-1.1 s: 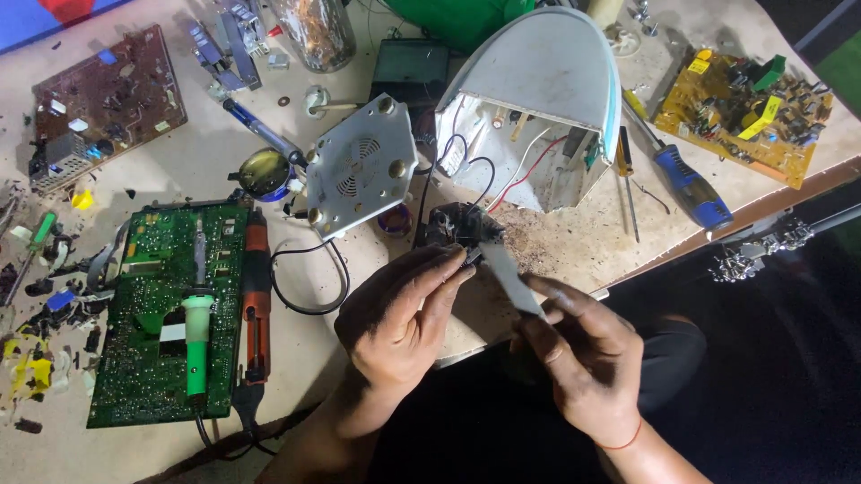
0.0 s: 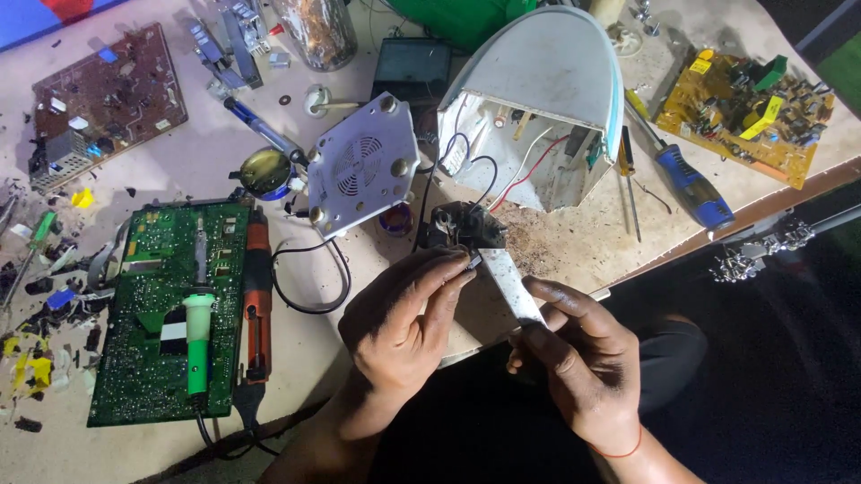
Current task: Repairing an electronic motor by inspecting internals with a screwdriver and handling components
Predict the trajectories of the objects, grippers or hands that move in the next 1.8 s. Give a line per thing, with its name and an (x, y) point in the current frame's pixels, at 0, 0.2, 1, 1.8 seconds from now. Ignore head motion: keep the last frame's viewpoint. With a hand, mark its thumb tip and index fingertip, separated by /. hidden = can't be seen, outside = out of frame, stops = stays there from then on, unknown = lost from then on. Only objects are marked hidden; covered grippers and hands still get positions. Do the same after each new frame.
flat metal file: (511, 286) (508, 293) (666, 195) (616, 204)
left hand: (468, 282)/(464, 262) (467, 281)/(468, 261) (438, 247)/(449, 242) (505, 333)/(496, 306)
right hand: (531, 335)/(532, 285) (524, 339)/(526, 289) (669, 229)/(681, 231) (637, 219)/(654, 211)

